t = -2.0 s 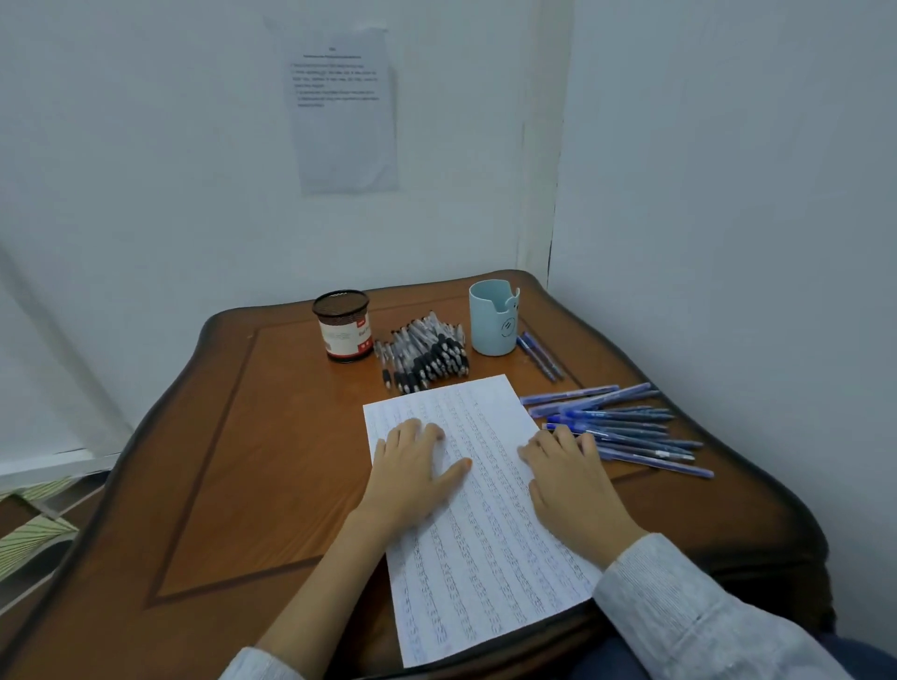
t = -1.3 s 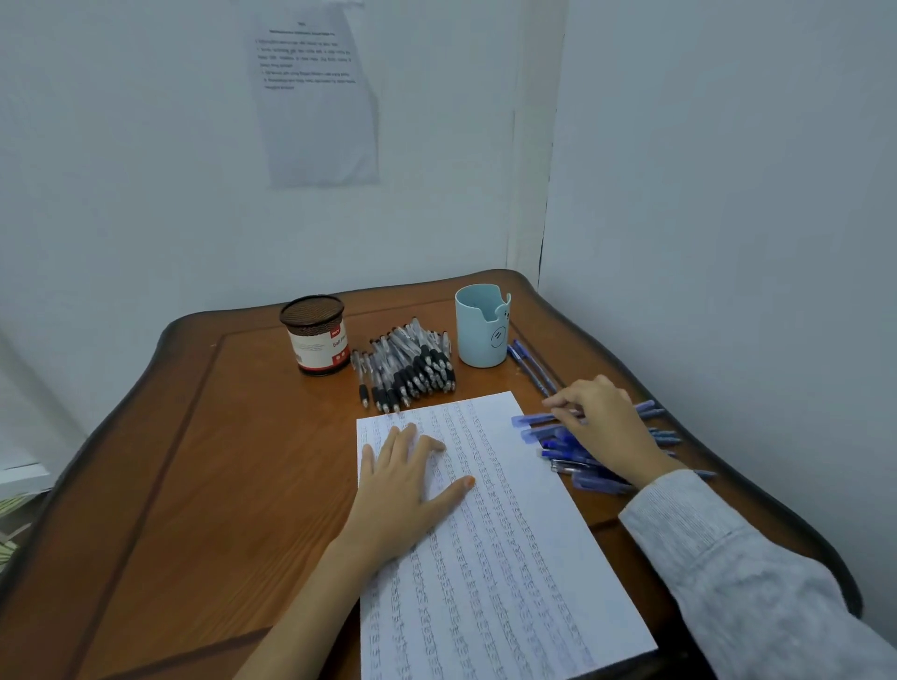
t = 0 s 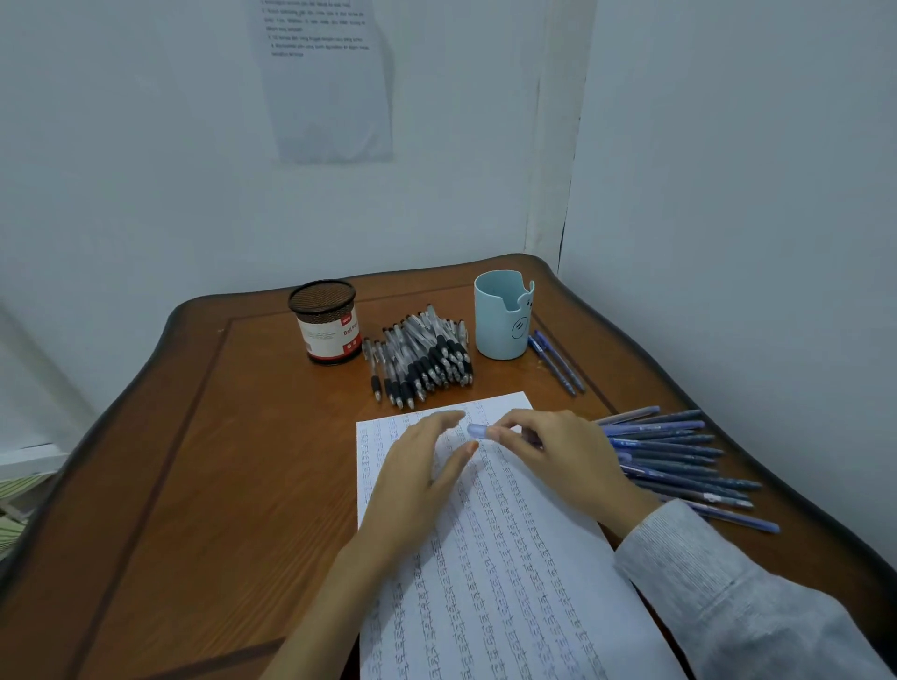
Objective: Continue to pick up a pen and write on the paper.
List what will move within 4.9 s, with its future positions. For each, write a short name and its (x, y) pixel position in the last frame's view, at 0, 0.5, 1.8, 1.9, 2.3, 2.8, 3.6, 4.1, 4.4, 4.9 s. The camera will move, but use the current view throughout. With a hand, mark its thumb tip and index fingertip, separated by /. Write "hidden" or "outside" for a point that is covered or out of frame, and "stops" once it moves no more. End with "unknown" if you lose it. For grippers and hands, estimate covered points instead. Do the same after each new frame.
blue-barreled capped pen: (534, 439) (588, 439) (513, 368) (505, 369) (503, 369) (501, 372) (504, 374) (502, 371) (521, 359) (496, 373)
left hand: (475, 441)/(471, 411) (444, 434)/(456, 419) (459, 450)/(452, 448) (455, 449)/(452, 444) (453, 449)/(450, 445) (453, 448)/(451, 444) (455, 447)/(452, 441) (454, 447)/(453, 440) (448, 437)/(446, 432) (447, 425)/(452, 415)
right hand: (483, 432)/(480, 431) (558, 391)/(534, 382) (473, 364)/(486, 395) (463, 371)/(482, 400) (478, 390)/(490, 397) (470, 392)/(483, 401) (476, 393)/(487, 403) (476, 393)/(486, 400) (479, 350)/(487, 379) (473, 354)/(468, 393)

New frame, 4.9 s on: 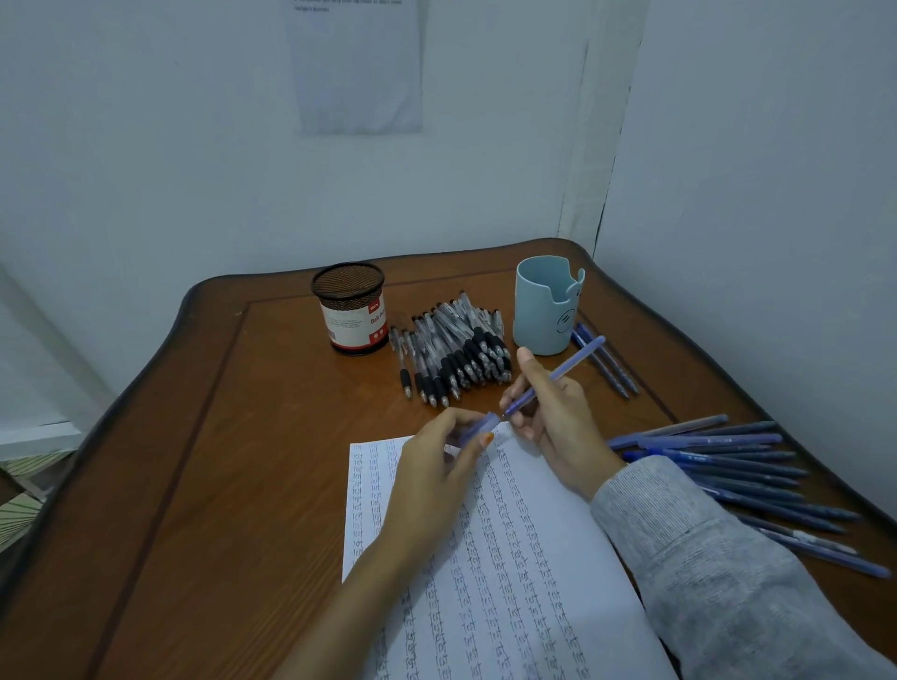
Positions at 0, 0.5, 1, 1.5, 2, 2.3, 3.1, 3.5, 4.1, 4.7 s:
blue-barreled capped pen: (555, 376) (526, 389) (495, 375) (563, 430) (653, 367) (635, 361) stops
clear-barreled pen with blue cap: (667, 432) (667, 432) (667, 432) (667, 432) (667, 432) (667, 432) (672, 428) (567, 424) (596, 455) (601, 345)
left hand: (491, 431)/(497, 421) (492, 430)/(499, 418) (476, 415)/(483, 411) (504, 434)/(514, 420) (535, 503)/(514, 426) (532, 492)/(521, 430) (535, 507)/(520, 439) (489, 417)/(488, 387) (476, 421)/(484, 419) (487, 437)/(484, 457)
right hand: (520, 350)/(514, 395) (497, 380)/(464, 391) (485, 372)/(471, 401) (572, 434)/(563, 416) (672, 378)/(670, 379) (640, 365)/(643, 364) (615, 428)/(606, 415) (524, 408)/(506, 396) (526, 440)/(521, 426) (559, 347)/(548, 365)

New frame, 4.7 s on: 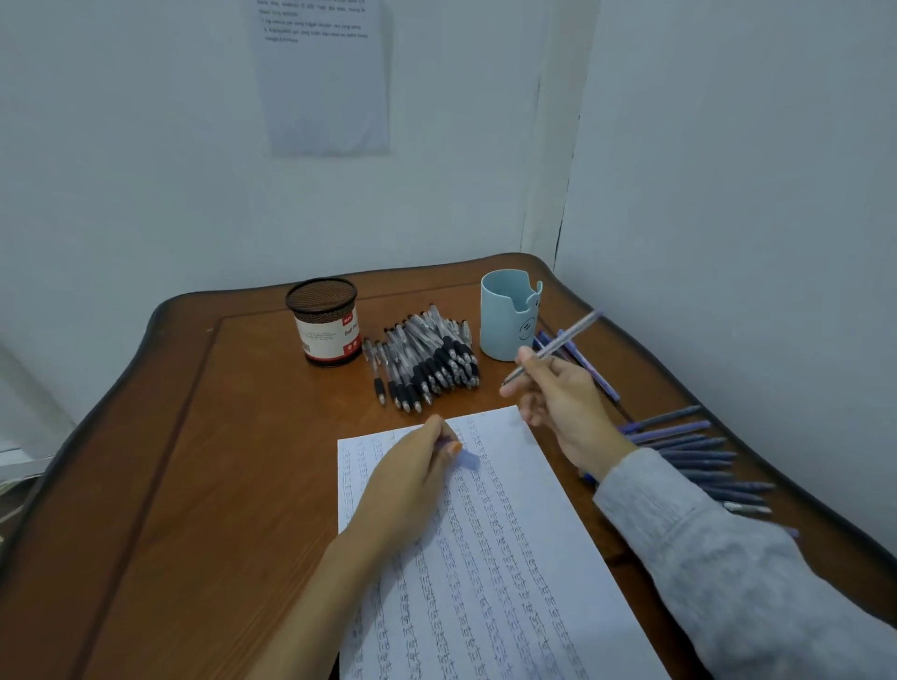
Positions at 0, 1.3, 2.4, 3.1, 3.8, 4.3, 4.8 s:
clear-barreled pen with blue cap: (554, 346) (527, 366) (529, 368) (529, 368) (514, 370) (485, 390) (481, 391)
left hand: (457, 435)/(455, 454) (460, 437)/(456, 454) (453, 447)/(470, 441) (471, 450)/(471, 435) (439, 413)/(442, 403) (450, 419)/(457, 406) (439, 416)/(450, 406)
right hand: (520, 351)/(511, 368) (491, 385)/(500, 396) (496, 385)/(501, 396) (495, 386)/(503, 400) (487, 341)/(468, 386) (465, 362)/(441, 398) (446, 374)/(422, 382)

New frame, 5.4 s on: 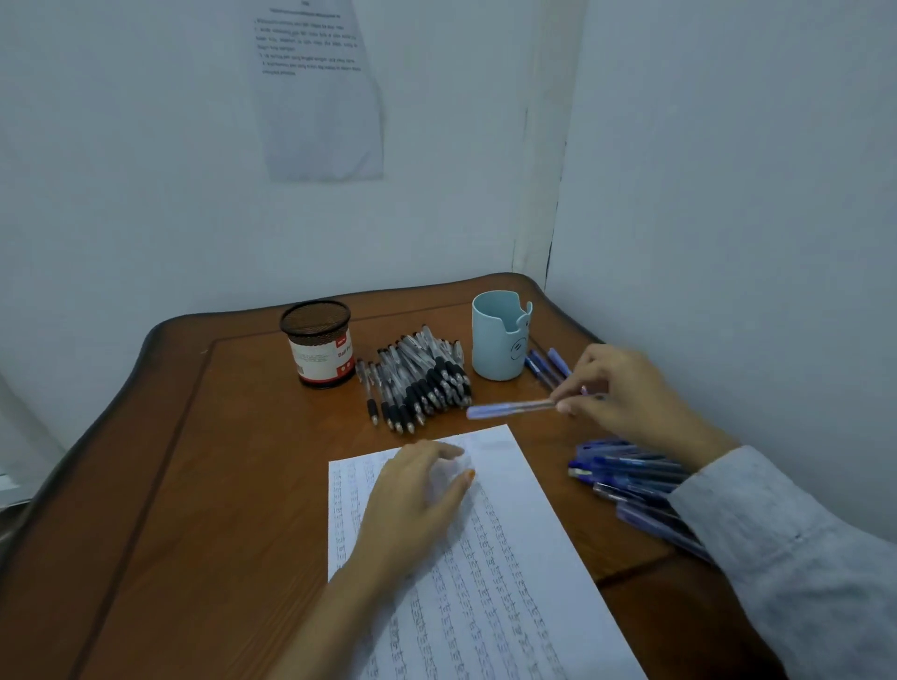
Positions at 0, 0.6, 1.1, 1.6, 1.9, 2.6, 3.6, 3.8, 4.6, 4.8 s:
clear-barreled pen with blue cap: (534, 405) (596, 387) stops
translucent blue capped pen: (673, 537) (673, 537) (673, 537) (629, 497) (594, 534) (615, 508) (557, 408) (552, 409) stops
left hand: (473, 466)/(470, 449) (491, 506)/(486, 457) (519, 532)/(496, 471) (539, 554)/(522, 493) (552, 542)/(553, 505) (487, 486)/(490, 516) (480, 479)/(470, 512) stops
right hand: (550, 406)/(542, 395) (597, 391)/(603, 393) (659, 511)/(660, 508) (616, 503)/(618, 502) (571, 554)/(574, 550) (613, 489)/(576, 471) (497, 412)/(518, 434) (502, 417)/(522, 444) (513, 432)/(526, 447) (511, 434)/(524, 448)

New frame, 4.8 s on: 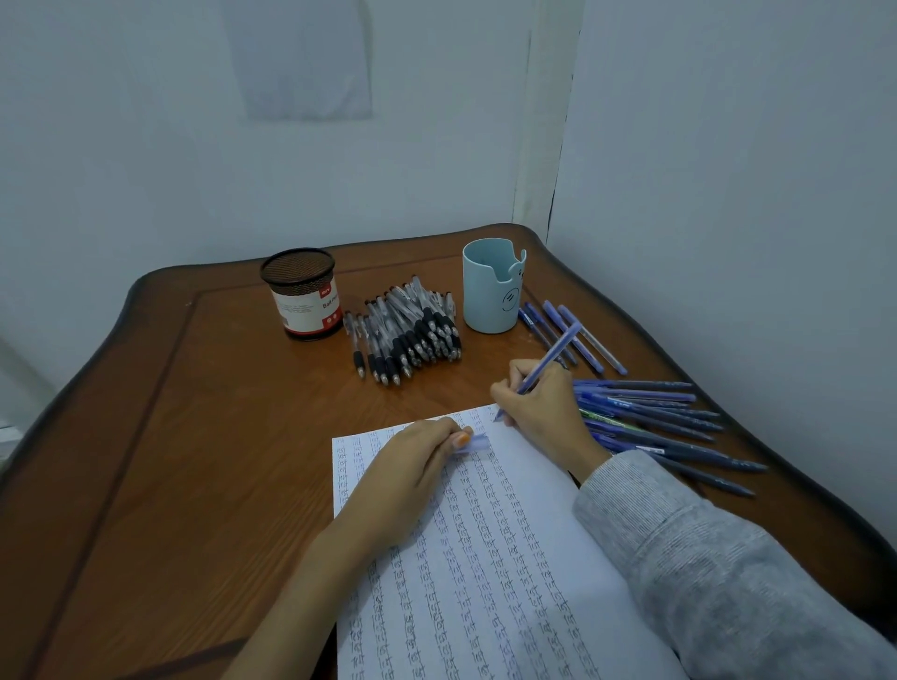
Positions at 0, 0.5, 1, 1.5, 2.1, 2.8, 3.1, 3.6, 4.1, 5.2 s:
translucent blue capped pen: (541, 367) (548, 367) (547, 365) (530, 365) (486, 382) (492, 381) (505, 399) (589, 330) (587, 337) (579, 336)
left hand: (461, 434)/(458, 463) (463, 431)/(462, 460) (463, 429)/(463, 461) (428, 401)/(447, 413) (424, 401)/(444, 416) (426, 407)/(452, 411) (432, 407)/(458, 406) (487, 465)/(479, 418) (493, 465)/(481, 415) (480, 469)/(472, 442)
right hand: (500, 386)/(512, 401) (506, 383)/(519, 399) (505, 376)/(518, 395) (498, 351)/(482, 376) (466, 395)/(452, 387) (467, 399)/(459, 383) (508, 401)/(501, 389) (604, 340)/(607, 338) (584, 341)/(585, 338) (571, 297)/(543, 333)

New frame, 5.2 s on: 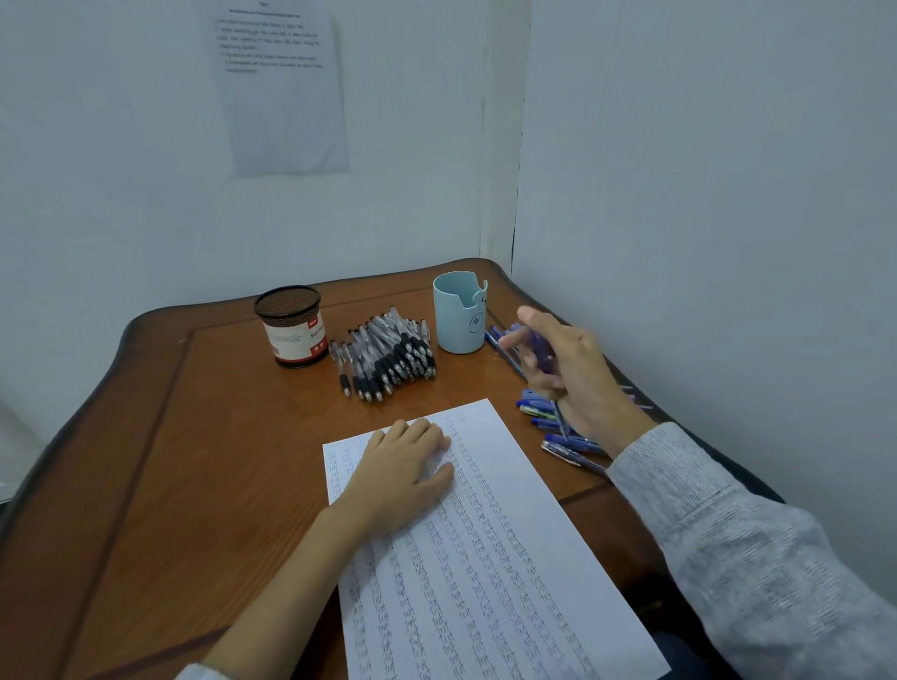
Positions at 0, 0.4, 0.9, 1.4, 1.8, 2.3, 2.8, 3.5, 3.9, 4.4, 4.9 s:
blue retractable pen: (548, 374) (527, 377) (511, 373) (498, 382) (495, 383) (498, 382) (498, 382) (492, 381) (483, 392) (487, 392) (549, 340)
left hand: (453, 463)/(447, 446) (456, 461)/(453, 430) (450, 463)/(450, 435) (451, 462)/(448, 434) (453, 463)/(448, 436) (453, 463)/(448, 435) (452, 463)/(449, 436) (451, 464)/(448, 436) (450, 458)/(449, 437) (455, 458)/(450, 438) (466, 450)/(460, 430)
right hand: (517, 314)/(497, 345) (518, 330)/(473, 385) (448, 370)/(464, 396) (458, 397)/(475, 412) (460, 402)/(473, 411) (463, 402)/(473, 410) (463, 403)/(474, 410) (476, 354)/(464, 372) (464, 363)/(456, 361) (476, 373)/(460, 366) (537, 333)/(545, 323)

